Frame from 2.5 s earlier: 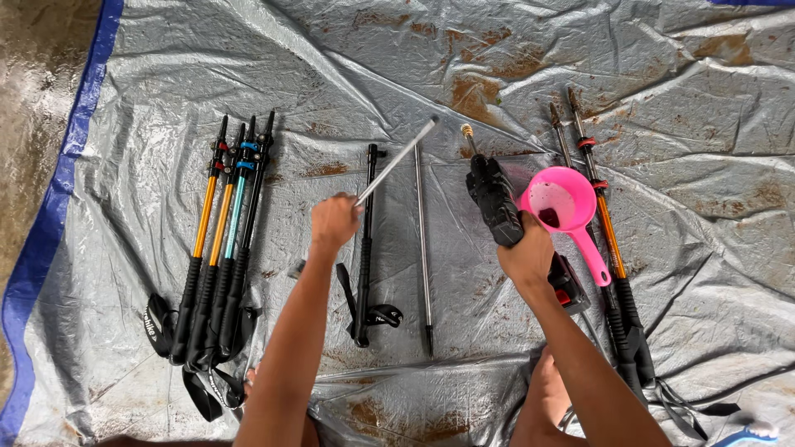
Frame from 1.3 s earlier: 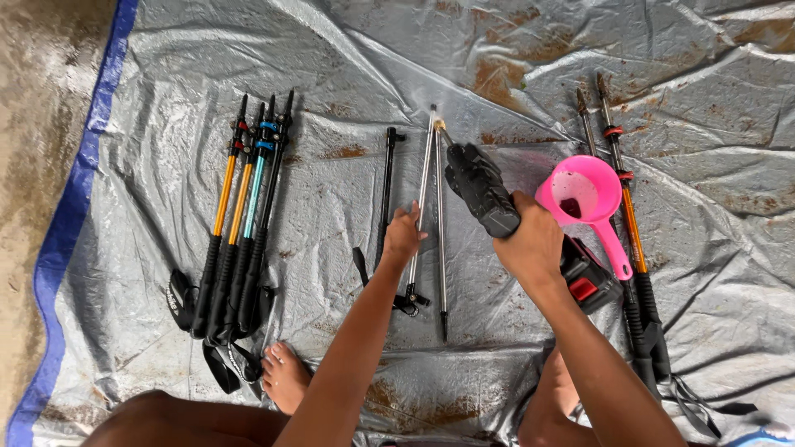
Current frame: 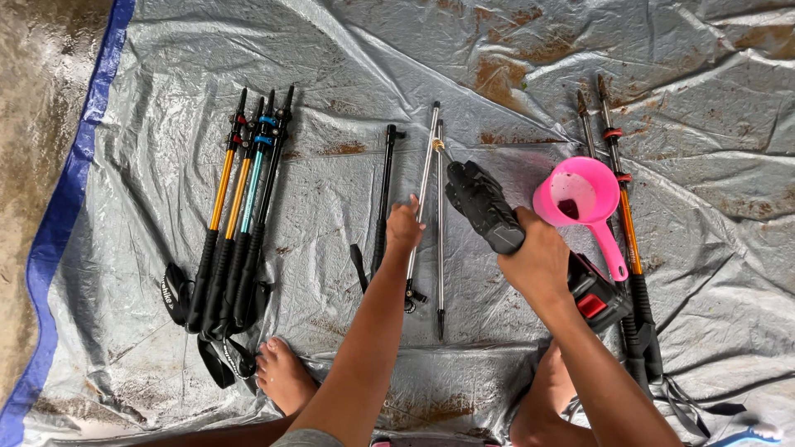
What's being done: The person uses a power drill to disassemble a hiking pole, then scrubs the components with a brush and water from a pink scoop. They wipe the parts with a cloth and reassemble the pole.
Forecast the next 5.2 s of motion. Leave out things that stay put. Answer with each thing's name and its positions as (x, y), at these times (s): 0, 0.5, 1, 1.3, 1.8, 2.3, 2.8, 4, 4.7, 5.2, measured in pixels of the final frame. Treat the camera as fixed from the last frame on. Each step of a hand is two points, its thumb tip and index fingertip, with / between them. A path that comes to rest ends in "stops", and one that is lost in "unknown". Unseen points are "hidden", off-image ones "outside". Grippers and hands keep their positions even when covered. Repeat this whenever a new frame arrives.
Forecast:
black cordless pressure washer gun: (487, 210) (476, 209) (471, 211) (472, 212) (473, 216) (473, 220) (478, 212) (475, 202) (473, 201) (470, 207)
silver pole section with black clamp: (422, 201) (424, 183) (425, 178) (424, 176) (424, 164) (423, 161) (422, 165) (423, 188) (422, 191) (418, 196)
left hand: (425, 225)/(414, 197) (428, 209)/(417, 193) (429, 222)/(415, 210) (418, 226)/(413, 224) (421, 226)/(416, 223) (422, 221)/(413, 221) (423, 227)/(412, 226) (421, 247)/(413, 240) (423, 218)/(416, 205) (421, 220)/(413, 207)
right hand: (517, 250)/(511, 225) (506, 246)/(500, 227) (501, 247)/(495, 230) (503, 249)/(496, 227) (505, 254)/(497, 232) (507, 258)/(498, 237) (509, 251)/(502, 235) (502, 239)/(498, 225) stops

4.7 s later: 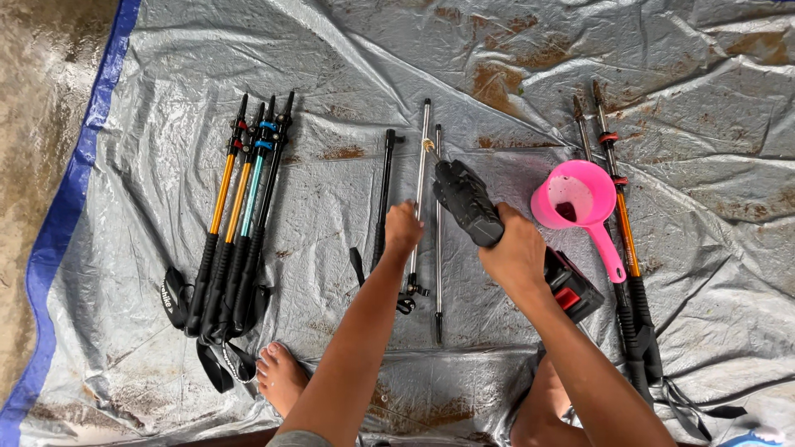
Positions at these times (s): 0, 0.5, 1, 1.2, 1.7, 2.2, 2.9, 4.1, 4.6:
silver pole section with black clamp: (420, 196) (415, 201) (413, 210) (413, 211) (413, 211) (413, 212) (413, 215) (433, 223) (433, 223)
black pole handle section with wrist strap: (381, 225) (381, 225) (381, 225) (381, 225) (381, 225) (381, 225) (381, 225) (401, 227) (402, 219)
left hand: (421, 223)/(414, 211) (419, 225)/(411, 212) (417, 232)/(410, 218) (417, 233)/(408, 219) (417, 233)/(407, 216) (414, 231)/(408, 219) (410, 229)/(408, 224) (408, 232)/(397, 221) (408, 221)/(399, 212)

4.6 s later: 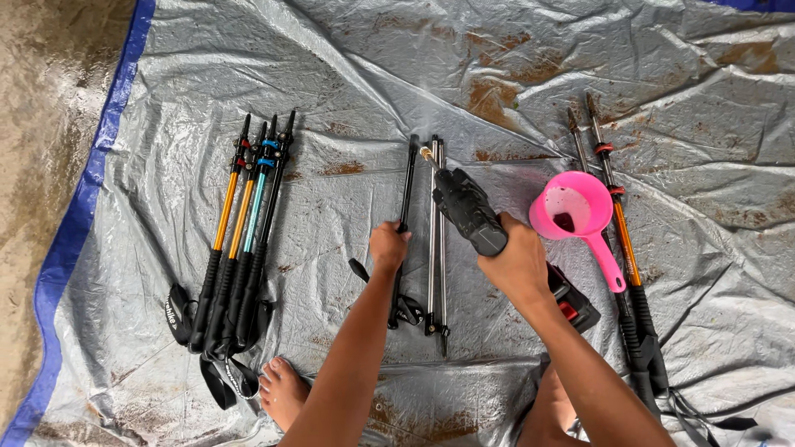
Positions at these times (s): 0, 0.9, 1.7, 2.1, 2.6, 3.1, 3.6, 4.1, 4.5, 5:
black cordless pressure washer gun: (472, 214) (473, 212) (470, 211) (467, 213) (464, 218) (461, 222) (465, 228) (478, 210) (479, 218) (469, 222)
black pole handle section with wrist strap: (402, 231) (404, 230) (403, 230) (404, 216) (406, 208) (409, 191) (408, 183) stops

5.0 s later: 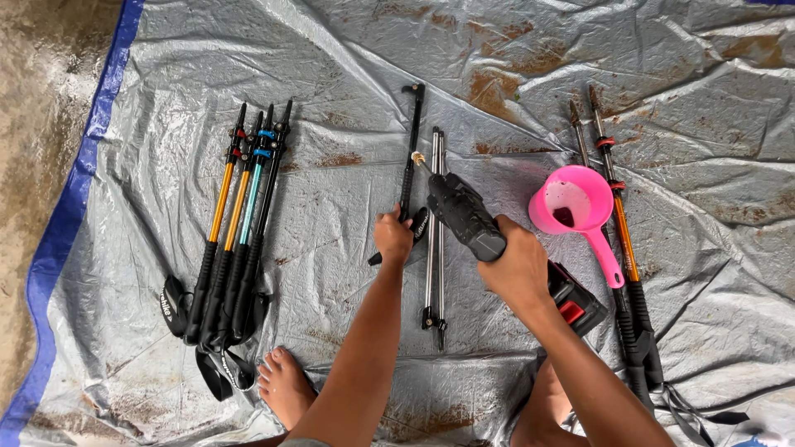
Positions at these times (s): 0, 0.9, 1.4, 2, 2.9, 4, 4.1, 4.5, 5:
black cordless pressure washer gun: (468, 219) (471, 213) (479, 207) (480, 203) (476, 207) (483, 203) stops
black pole handle section with wrist strap: (409, 175) (402, 232) (370, 221) (350, 240) (402, 212) (414, 217) stops
left hand: (409, 221)/(394, 206) (415, 234)/(401, 214) (374, 223)/(372, 214) (355, 210)/(371, 240) (405, 212)/(398, 203) (419, 226)/(401, 209) stops
right hand: (496, 257)/(491, 241) (495, 252)/(491, 235) (501, 248)/(499, 228) (500, 242)/(501, 226) (498, 248)/(497, 230) (505, 245)/(508, 225) (507, 243)/(508, 223) stops

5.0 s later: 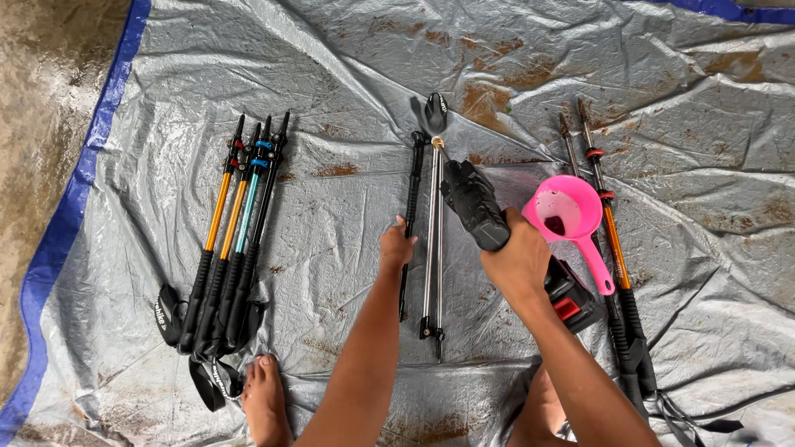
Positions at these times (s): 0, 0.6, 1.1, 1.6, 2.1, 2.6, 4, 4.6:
black cordless pressure washer gun: (477, 206) (473, 202) (478, 204) (473, 211) (468, 213) (471, 214) (466, 222) (467, 222)
black pole handle section with wrist strap: (409, 227) (410, 227) (410, 227) (409, 228) (406, 212) (408, 199) (412, 165) (413, 156)
left hand: (414, 236)/(400, 218) (416, 234)/(399, 217) (414, 235)/(399, 218) (413, 233)/(397, 215) (411, 220)/(399, 211) (419, 231)/(403, 218) (410, 235)/(403, 228) (410, 228)/(405, 225)

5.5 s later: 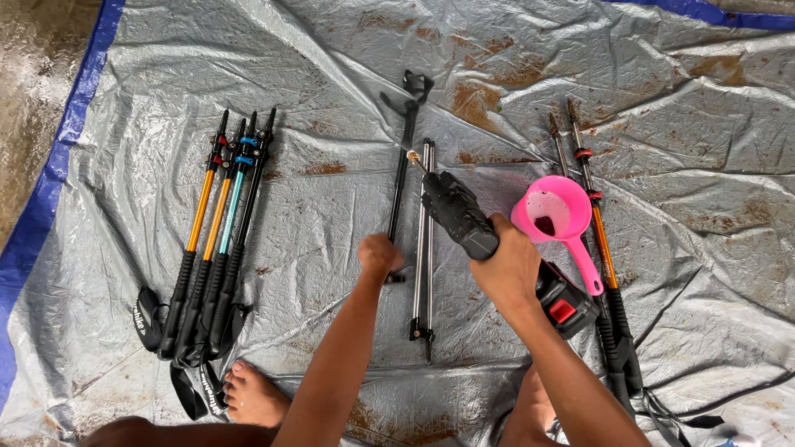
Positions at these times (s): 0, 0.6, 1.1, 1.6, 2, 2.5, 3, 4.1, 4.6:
black cordless pressure washer gun: (461, 217) (463, 212) (463, 214) (468, 219) (476, 230) (490, 260) (491, 271) stops
black pole handle section with wrist strap: (399, 189) (396, 228) (395, 237) (390, 255) (393, 253) (392, 255) (393, 253) (398, 245) (402, 247)
left hand: (388, 260)/(386, 256) (393, 253)/(387, 254) (392, 250)/(385, 250) (389, 274)/(386, 274) (390, 263)/(388, 269) (390, 269)/(389, 280) (390, 269)/(389, 278) (398, 272)/(393, 274) (403, 267)/(401, 274)
right hand: (488, 254)/(486, 233) (487, 249)/(486, 229) (487, 250)/(487, 227) (489, 254)/(492, 235) (494, 262)/(500, 242) (513, 295)/(509, 275) (492, 308)/(507, 285) (535, 210)/(548, 203) (546, 207)/(561, 193)

